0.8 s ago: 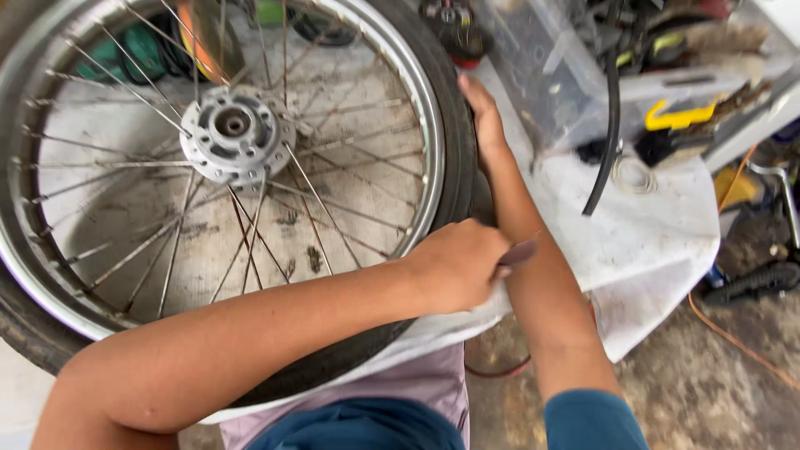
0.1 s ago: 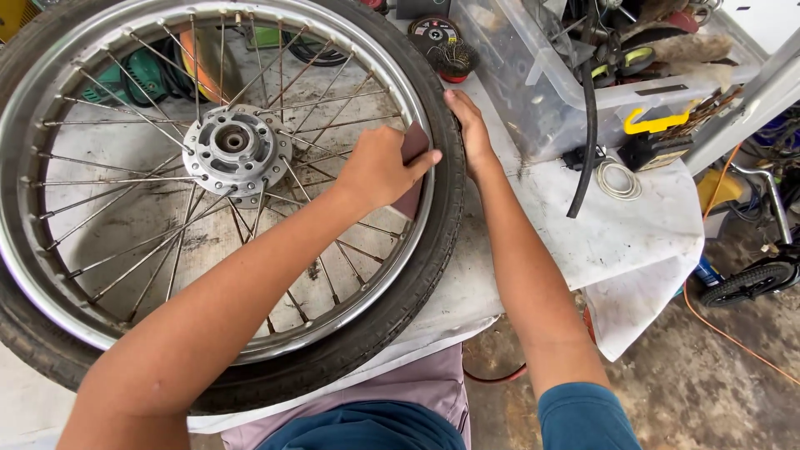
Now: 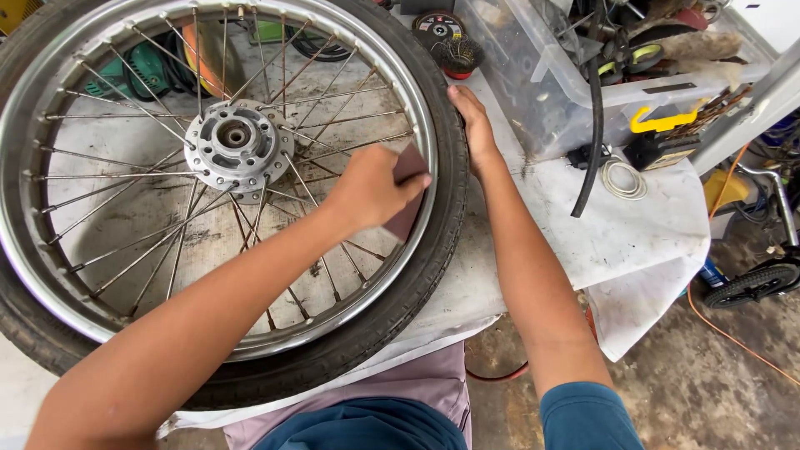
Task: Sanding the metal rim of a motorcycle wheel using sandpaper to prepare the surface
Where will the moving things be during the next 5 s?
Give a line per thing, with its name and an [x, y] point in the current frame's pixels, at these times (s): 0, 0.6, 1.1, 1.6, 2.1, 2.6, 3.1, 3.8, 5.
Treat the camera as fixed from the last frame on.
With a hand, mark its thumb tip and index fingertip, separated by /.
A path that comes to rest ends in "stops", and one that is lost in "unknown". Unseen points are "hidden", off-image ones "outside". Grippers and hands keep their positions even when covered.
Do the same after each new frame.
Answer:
maroon sandpaper piece: [406, 191] [387, 228] [366, 268] [354, 283] [382, 255] [424, 186] [416, 158] [406, 233] [387, 246]
left hand: [426, 177]/[387, 197] [415, 219]/[376, 232] [397, 261]/[357, 268] [386, 279]/[351, 283] [412, 246]/[380, 251] [430, 199]/[412, 204] [429, 160]/[409, 169] [418, 225]/[395, 232] [412, 244]/[375, 241]

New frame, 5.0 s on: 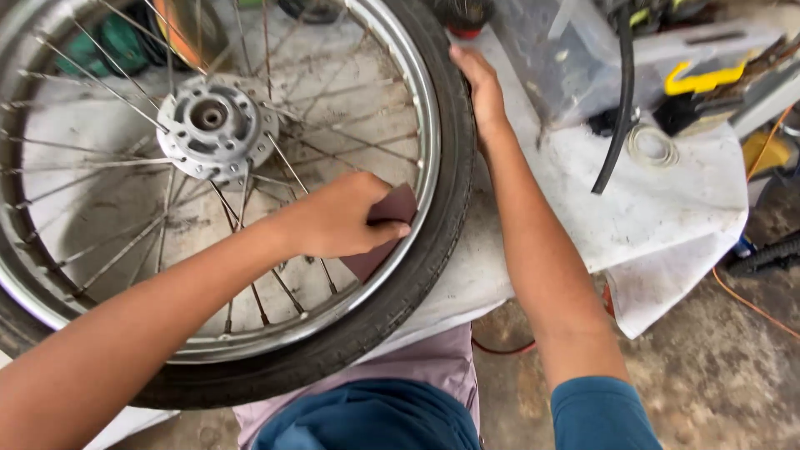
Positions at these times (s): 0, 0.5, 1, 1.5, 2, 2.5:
maroon sandpaper piece: [382, 230] [401, 208] [419, 116] [415, 86] [423, 112] [386, 239]
left hand: [410, 227]/[369, 225] [421, 205]/[392, 212] [428, 126]/[413, 133] [424, 76]/[412, 90] [431, 110]/[414, 125] [403, 240]/[379, 240]

